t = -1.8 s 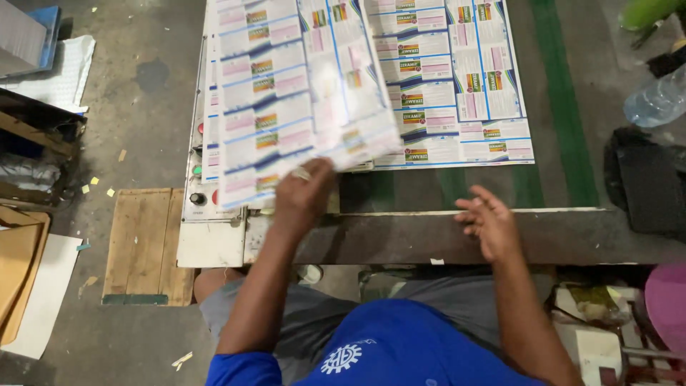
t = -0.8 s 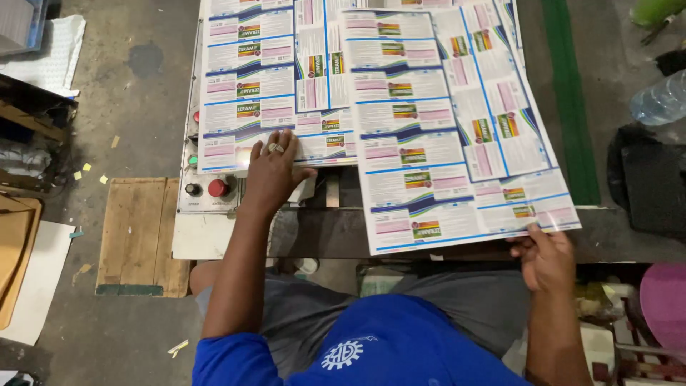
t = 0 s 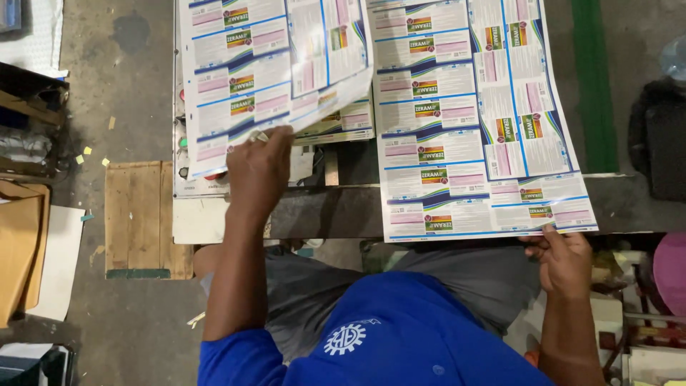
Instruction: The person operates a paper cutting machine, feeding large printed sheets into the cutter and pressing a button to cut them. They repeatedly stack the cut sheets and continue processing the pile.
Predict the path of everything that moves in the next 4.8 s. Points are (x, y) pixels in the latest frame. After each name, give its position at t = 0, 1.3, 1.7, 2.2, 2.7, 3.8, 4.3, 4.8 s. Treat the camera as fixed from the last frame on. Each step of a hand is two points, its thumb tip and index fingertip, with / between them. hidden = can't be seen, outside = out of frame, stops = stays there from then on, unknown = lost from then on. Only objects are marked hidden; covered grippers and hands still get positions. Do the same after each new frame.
printed label sheet: (472, 107) (476, 14) (476, 14) (476, 14) hidden hidden hidden hidden
printed label sheet: (277, 59) (322, 90) (401, 96) (494, 110) (489, 120) (462, 72) (472, 46) hidden
printed label sheet: hidden (188, 66) (188, 66) (188, 66) (285, 61) (273, 70) (323, 99) (419, 105)
left hand: (287, 137)/(291, 134) (403, 203)/(401, 183) (308, 141)/(302, 124) (301, 152)/(287, 128) (282, 133)/(280, 126) (289, 158)/(289, 149) (390, 205)/(392, 190) (173, 152)/(161, 146)
right hand: (547, 224)/(541, 219) (436, 182)/(428, 176) (509, 188)/(504, 180) (567, 223)/(564, 216) (560, 233)/(556, 225) (527, 180)/(521, 169) (427, 192)/(420, 180) (531, 196)/(531, 183)

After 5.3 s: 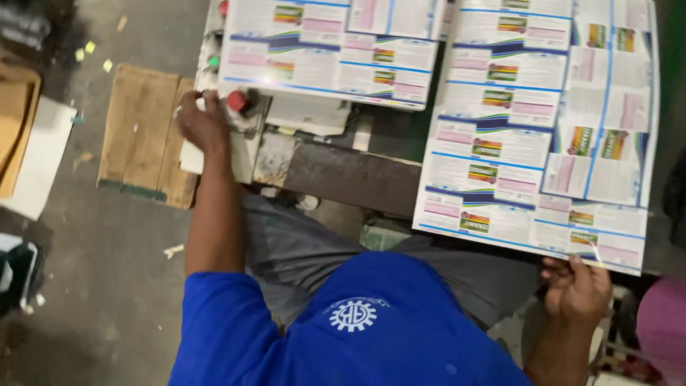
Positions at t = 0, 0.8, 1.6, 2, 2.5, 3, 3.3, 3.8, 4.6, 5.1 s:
printed label sheet: (541, 129) (557, 117) (568, 40) (624, 2) (624, 2) hidden hidden hidden hidden hidden
printed label sheet: (332, 38) (332, 38) (332, 38) outside (420, 43) (541, 105) (553, 108) (549, 68) outside outside
printed label sheet: hidden hidden hidden hidden outside outside outside outside (425, 50) (530, 108)
left hand: (213, 94)/(199, 96) (214, 91)/(202, 91) (341, 100)/(340, 78) (333, 78)/(336, 77) (424, 177)/(439, 155) (365, 114)/(350, 63) (348, 93)/(348, 76) (342, 86)/(344, 79) (445, 186)/(450, 160) (360, 111)/(353, 69)
right hand: (577, 258)/(576, 248) (561, 250)/(559, 242) (562, 171)/(559, 157) (514, 184)/(513, 168) (475, 166)/(468, 153) (562, 228)/(560, 219) (568, 241)/(564, 232) (553, 185)/(549, 179) (482, 173)/(471, 164) (570, 223)/(570, 214)

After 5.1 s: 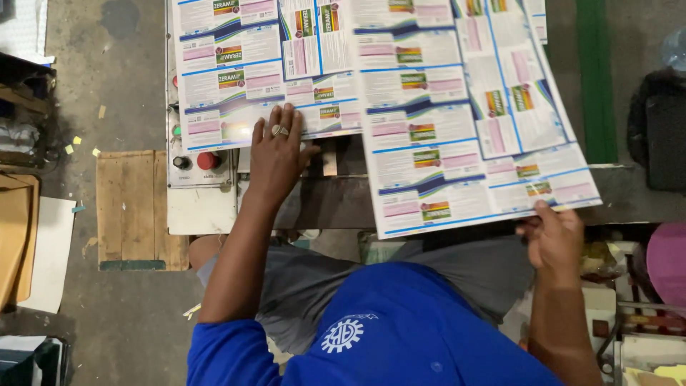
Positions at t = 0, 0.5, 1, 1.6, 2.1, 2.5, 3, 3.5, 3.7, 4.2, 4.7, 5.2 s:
printed label sheet: (466, 107) (478, 121) (464, 92) (463, 55) outside outside hidden hidden hidden hidden hidden hidden
printed label sheet: (268, 54) (279, 64) (276, 72) (297, 72) (282, 56) (312, 78) (413, 104) (452, 113) (446, 106) (448, 41) outside outside
printed label sheet: hidden hidden hidden (270, 73) (270, 73) (270, 73) (270, 73) (270, 73) (270, 73) (270, 73) (259, 29) (346, 66)
left hand: (314, 147)/(297, 112) (294, 136)/(295, 125) (300, 144)/(300, 134) (336, 149)/(336, 135) (332, 157)/(331, 144) (393, 184)/(392, 163) (165, 149)/(149, 149) (184, 151)/(175, 157) (180, 153)/(171, 156) (291, 144)/(261, 111) (275, 136)/(280, 127) (395, 191)/(394, 171)
right hand: (540, 201)/(537, 193) (547, 227)/(542, 222) (522, 185)/(518, 179) (488, 146)/(517, 117) (482, 82)/(499, 58) (426, 164)/(415, 155) (530, 180)/(529, 171) (540, 206)/(542, 195) (534, 198)/(533, 189) (509, 109)/(505, 103) (477, 151)/(479, 135) (412, 168)/(406, 159)

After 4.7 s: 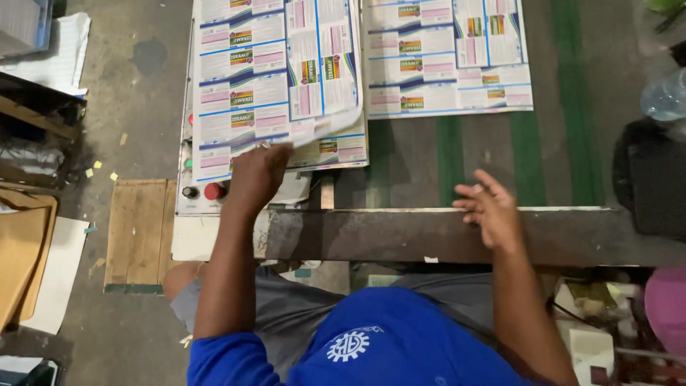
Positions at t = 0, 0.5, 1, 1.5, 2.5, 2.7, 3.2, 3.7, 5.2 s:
printed label sheet: (281, 64) (357, 102) (475, 120) (476, 105) (482, 33) (482, 33) hidden hidden hidden
printed label sheet: hidden (230, 75) (230, 75) (289, 75) (338, 101) (358, 105) (484, 129) (469, 99) hidden
printed label sheet: hidden hidden hidden hidden (225, 86) (225, 86) (225, 86) (289, 86) (484, 133)
left hand: (287, 160)/(292, 153) (397, 220)/(397, 201) (330, 173)/(305, 137) (307, 158)/(308, 148) (391, 209)/(395, 190) (392, 212)/(389, 190) (323, 172)/(299, 137) (298, 153)/(303, 148) (322, 172)/(305, 139)
right hand: (479, 187)/(481, 172) (415, 199)/(410, 190) (529, 222)/(528, 218) (523, 198)/(525, 189) (415, 195)/(407, 188) (444, 189)/(440, 182) (556, 229)/(556, 223) (519, 186)/(518, 179) (553, 230)/(553, 222)

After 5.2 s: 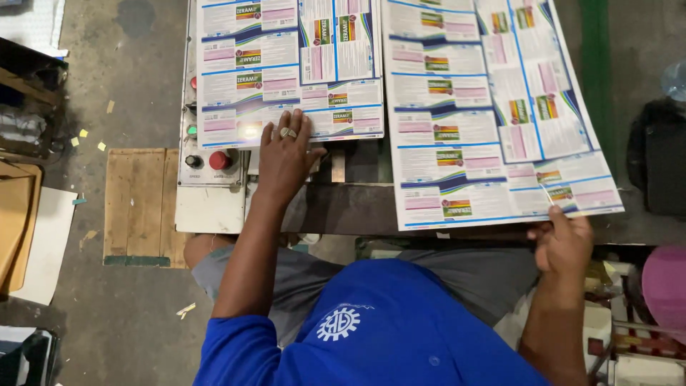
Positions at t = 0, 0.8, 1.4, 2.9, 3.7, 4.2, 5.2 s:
printed label sheet: (491, 107) (471, 72) (495, 36) hidden hidden hidden hidden
printed label sheet: (289, 54) (286, 52) (345, 86) (477, 99) (503, 35) (503, 35) hidden
printed label sheet: hidden hidden (218, 59) (294, 58) (334, 74) (392, 94) (481, 101)
printed label sheet: hidden hidden hidden hidden (235, 66) (235, 66) (291, 56)
left hand: (322, 150)/(304, 116) (295, 123)/(298, 120) (388, 198)/(391, 180) (294, 125)/(296, 127) (375, 175)/(376, 164) (361, 164)/(361, 151) (298, 121)/(300, 114)
right hand: (555, 207)/(555, 199) (516, 161)/(513, 155) (434, 189)/(429, 175) (522, 189)/(523, 181) (439, 186)/(434, 169) (471, 181)/(465, 175) (529, 199)/(527, 193)

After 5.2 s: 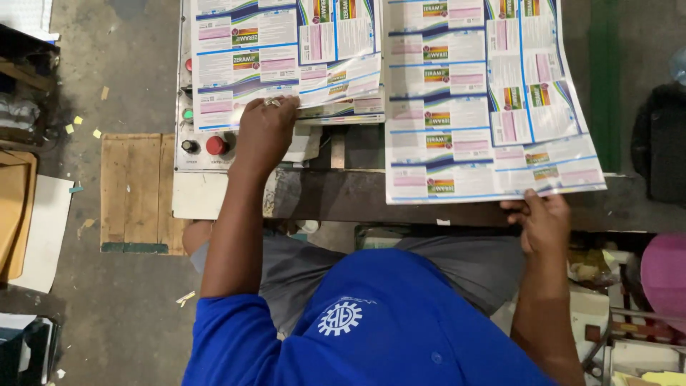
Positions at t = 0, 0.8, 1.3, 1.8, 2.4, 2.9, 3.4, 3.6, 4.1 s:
printed label sheet: (485, 91) outside outside hidden hidden hidden hidden hidden hidden
printed label sheet: (287, 43) (313, 19) (405, 65) (508, 93) (498, 72) outside outside outside hidden
printed label sheet: hidden (208, 37) (208, 37) (208, 37) (292, 31) (295, 10) (377, 76) (404, 76) (500, 106)
left hand: (295, 111)/(297, 104) (338, 140)/(342, 124) (387, 176)/(384, 156) (311, 135)/(297, 98) (294, 112)/(296, 106) (284, 117)/(286, 105) (402, 192)/(406, 177) (375, 170)/(380, 155) (311, 126)/(302, 99)
right hand: (529, 191)/(526, 184) (464, 171)/(461, 155) (456, 167)/(451, 159) (550, 206)/(550, 198) (513, 175)/(509, 169) (496, 160)/(500, 147) (430, 168)/(421, 162) (466, 166)/(462, 159) (553, 208)/(551, 201)

